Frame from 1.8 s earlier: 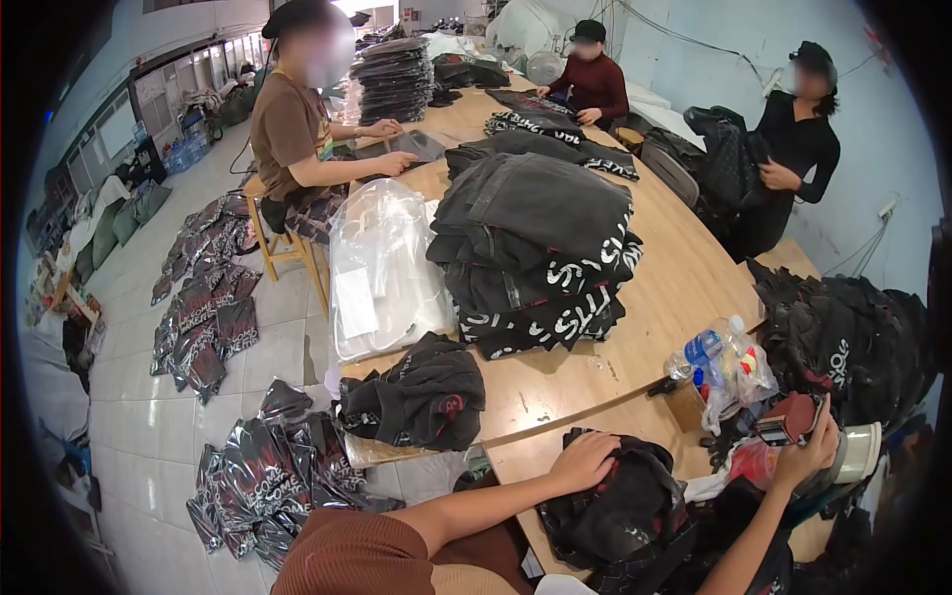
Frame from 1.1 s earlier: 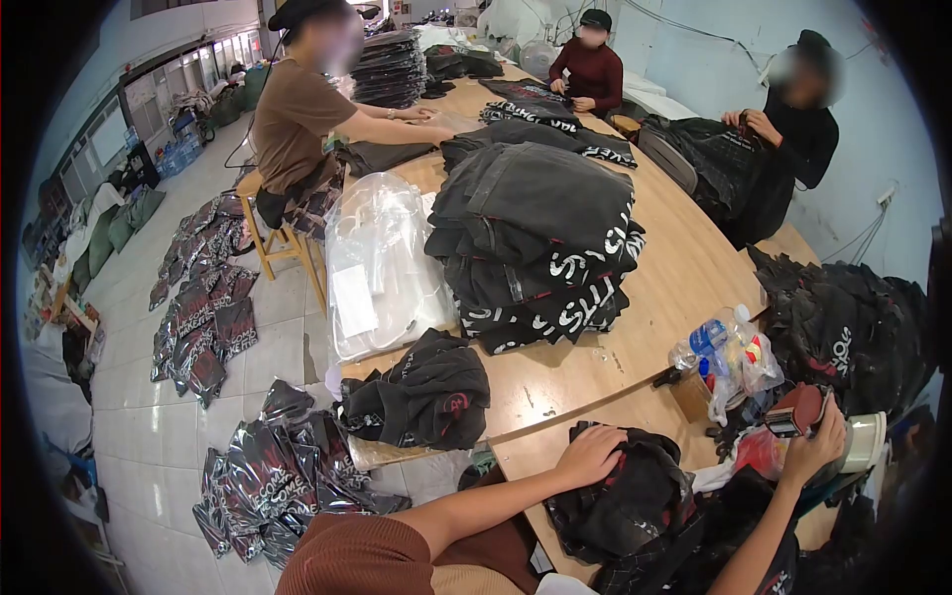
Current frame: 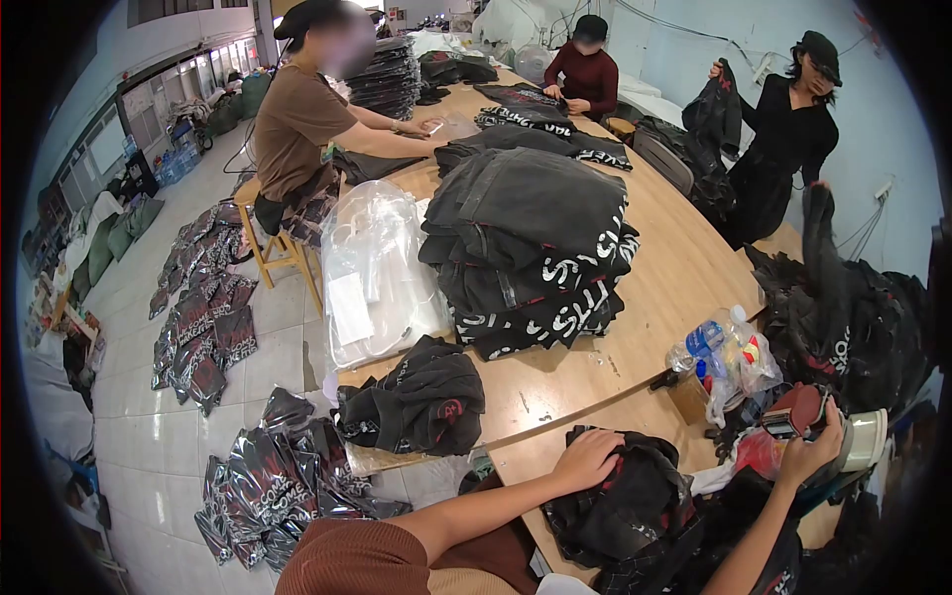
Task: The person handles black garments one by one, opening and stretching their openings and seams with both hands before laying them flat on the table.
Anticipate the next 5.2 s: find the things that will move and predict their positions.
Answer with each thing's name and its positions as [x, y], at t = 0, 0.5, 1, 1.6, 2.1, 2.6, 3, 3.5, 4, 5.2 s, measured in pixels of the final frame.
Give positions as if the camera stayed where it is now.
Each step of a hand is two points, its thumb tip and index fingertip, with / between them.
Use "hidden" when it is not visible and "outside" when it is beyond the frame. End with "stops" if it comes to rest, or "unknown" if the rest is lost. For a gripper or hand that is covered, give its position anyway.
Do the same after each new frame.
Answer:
black T-shirt with red and white print: [617, 498] [617, 498] [617, 498] [621, 500] [627, 500] [680, 511] [716, 501] [717, 501] [703, 500] [705, 493]
left hand: [615, 456]/[619, 441] [616, 456]/[620, 442] [616, 457]/[620, 442] [616, 458]/[621, 443] [625, 448]/[620, 444] [715, 475]/[720, 461] [744, 433]/[747, 415] [756, 436]/[753, 419] [740, 424]/[745, 394] [738, 401]/[748, 416]
right hand: [812, 417]/[832, 401] [811, 416]/[832, 402] [811, 419]/[833, 401] [814, 418]/[832, 401] [788, 452]/[819, 441] [715, 492]/[725, 478] [759, 465]/[768, 455] [768, 463]/[776, 456] [758, 457]/[754, 451] [770, 464]/[757, 449]

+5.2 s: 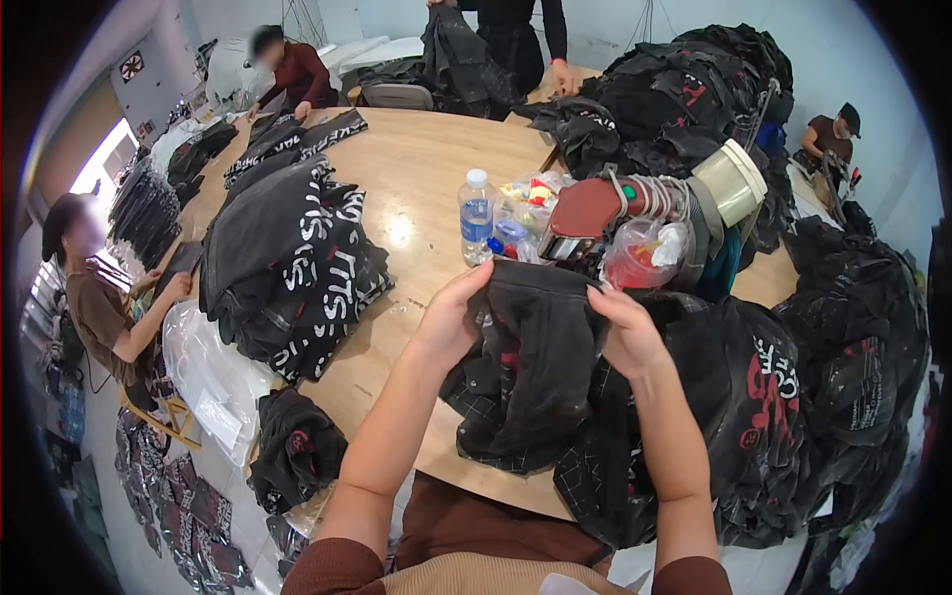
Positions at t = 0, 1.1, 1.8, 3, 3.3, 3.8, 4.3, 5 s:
black T-shirt with red and white print: [527, 369] [512, 418] [503, 411] [496, 435] [493, 424] [464, 423] [496, 395] [527, 367]
left hand: [485, 262]/[516, 265] [448, 433]/[461, 446] [441, 323]/[453, 317] [515, 495]/[486, 449] [513, 486]/[489, 445] [537, 428]/[536, 396] [462, 306]/[444, 304] [513, 265]/[512, 258]
right hand: [591, 289]/[564, 285] [566, 474]/[558, 467] [550, 473]/[543, 463] [526, 479]/[525, 471] [521, 484]/[526, 464] [524, 412]/[521, 404] [570, 321]/[575, 301] [623, 274]/[634, 271]

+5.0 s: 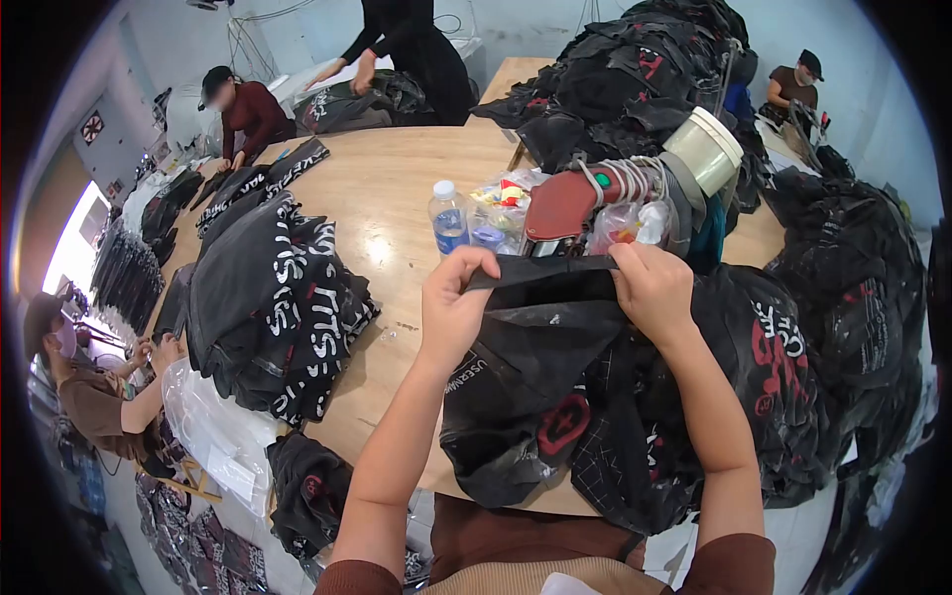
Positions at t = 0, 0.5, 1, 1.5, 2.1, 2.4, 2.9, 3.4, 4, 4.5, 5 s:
black T-shirt with red and white print: [527, 379] [517, 386] [525, 390] [527, 377] [525, 381] [541, 378] [530, 384] [546, 386] [539, 434] stops
left hand: [494, 277]/[492, 270] [461, 278]/[450, 264] [460, 271]/[496, 272] [454, 250]/[500, 240] [429, 263]/[481, 260] [465, 253]/[500, 246] [423, 276]/[459, 269] [463, 281]/[512, 279] [502, 445]/[504, 446] [511, 459]/[518, 466] [479, 439]/[494, 447]
right hand: [609, 266]/[621, 261] [590, 269]/[591, 263] [619, 271]/[596, 269] [613, 244]/[566, 254] [614, 251]/[576, 260] [648, 249]/[609, 253] [625, 262]/[589, 263] [652, 281]/[619, 281] [606, 446]/[611, 437] [586, 452]/[586, 444] [624, 432]/[610, 432]

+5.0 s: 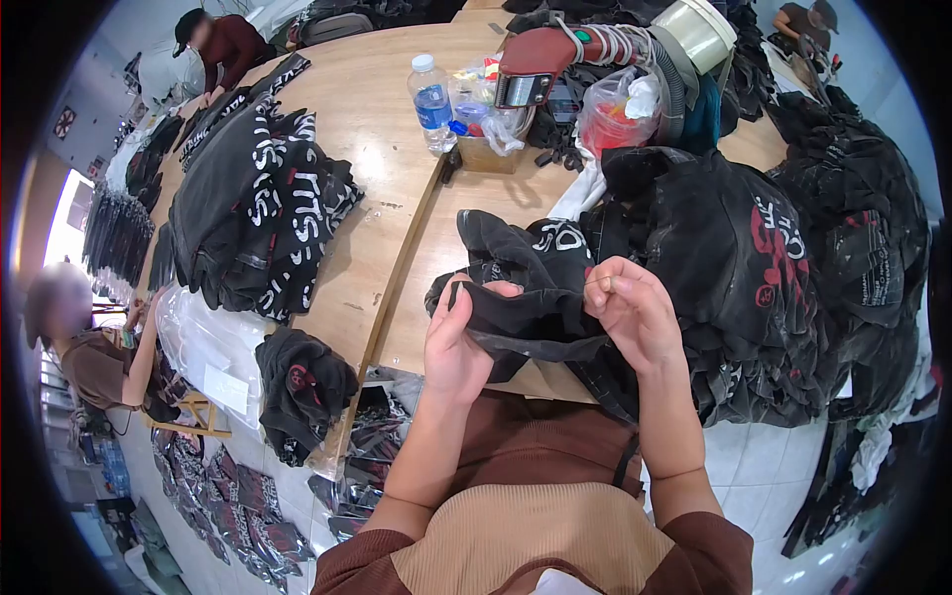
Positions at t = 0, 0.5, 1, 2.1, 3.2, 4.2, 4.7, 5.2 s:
black T-shirt with red and white print: [524, 295] [512, 288] [498, 223] [473, 284] [453, 304] [469, 304] [470, 297] [481, 268]
left hand: [456, 288]/[472, 297] [463, 260]/[453, 245] [438, 107]/[431, 91] [476, 354]/[456, 322] [478, 317]/[477, 299] [441, 342]/[430, 350] [502, 337]/[496, 305] [449, 186]/[456, 170]
right hand: [615, 282]/[599, 282] [565, 261]/[562, 249] [565, 99]/[557, 107] [563, 333]/[567, 343] [508, 328]/[506, 321] [588, 314]/[585, 316] [567, 324]/[558, 297] [564, 179]/[561, 172]

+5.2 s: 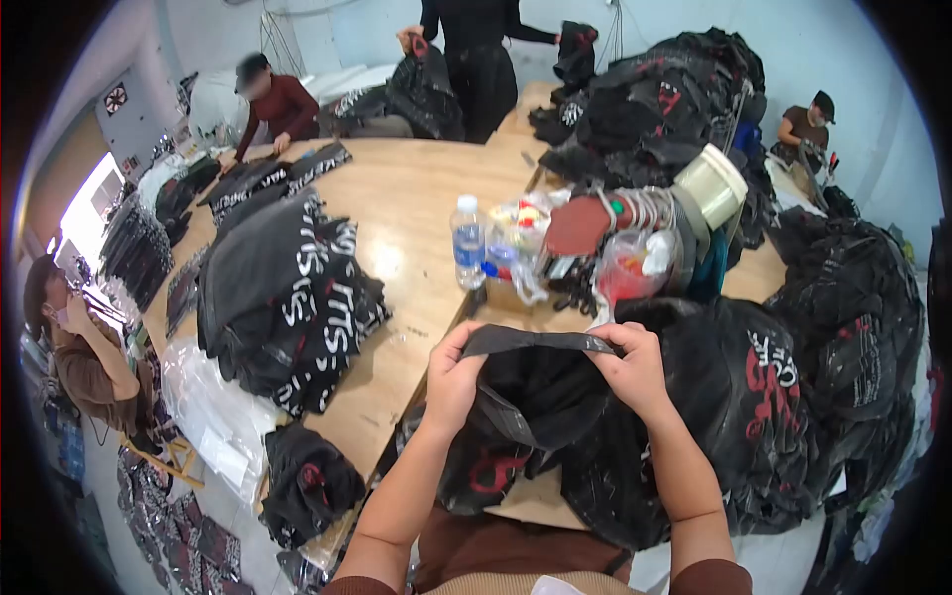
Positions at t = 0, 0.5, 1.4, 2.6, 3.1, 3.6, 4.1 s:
black T-shirt with red and white print: [506, 416] [538, 374] [525, 380] [517, 414] [519, 412] [533, 402] [540, 373]
left hand: [488, 345]/[496, 331] [516, 285]/[523, 271] [481, 289]/[485, 270] [497, 350]/[514, 338] [498, 358]/[512, 335] [483, 335]/[502, 313] [504, 295]/[513, 269]
right hand: [588, 347]/[585, 339] [615, 278]/[602, 277] [598, 285]/[586, 286] [593, 380]/[567, 348] [584, 385]/[558, 347] [618, 321]/[624, 271] [633, 274]/[637, 269]

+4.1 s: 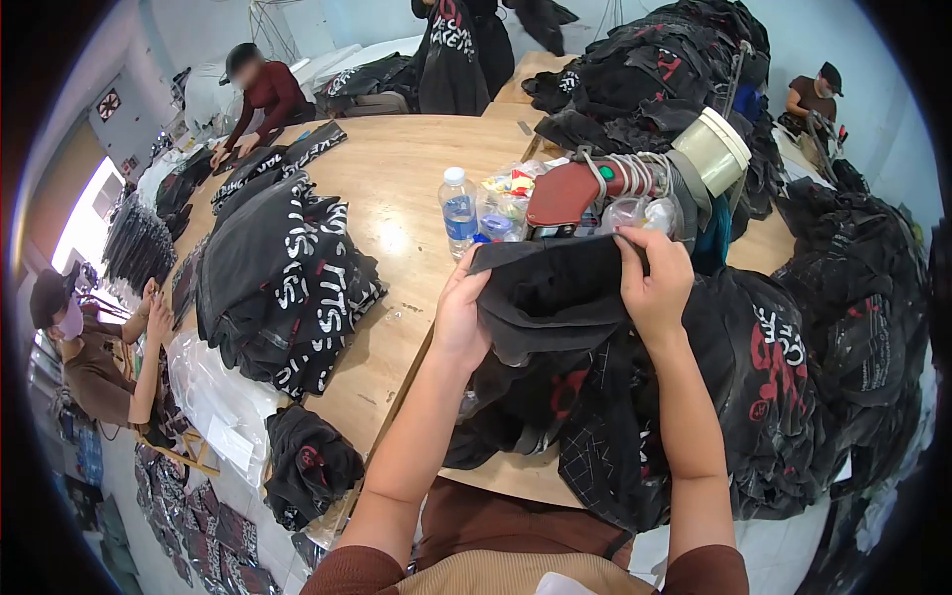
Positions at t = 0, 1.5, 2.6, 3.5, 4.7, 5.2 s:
black T-shirt with red and white print: [528, 350] [522, 353] [414, 409] [521, 422] [504, 436] [530, 374]
left hand: [486, 268]/[495, 241] [457, 253]/[498, 244] [268, 413]/[275, 394] [452, 399]/[466, 395] [413, 383]/[425, 389] [433, 254]/[474, 250]
right hand: [623, 244]/[627, 238] [623, 238]/[595, 239] [568, 362]/[567, 349] [613, 413]/[614, 431] [615, 380]/[582, 374] [645, 257]/[600, 255]

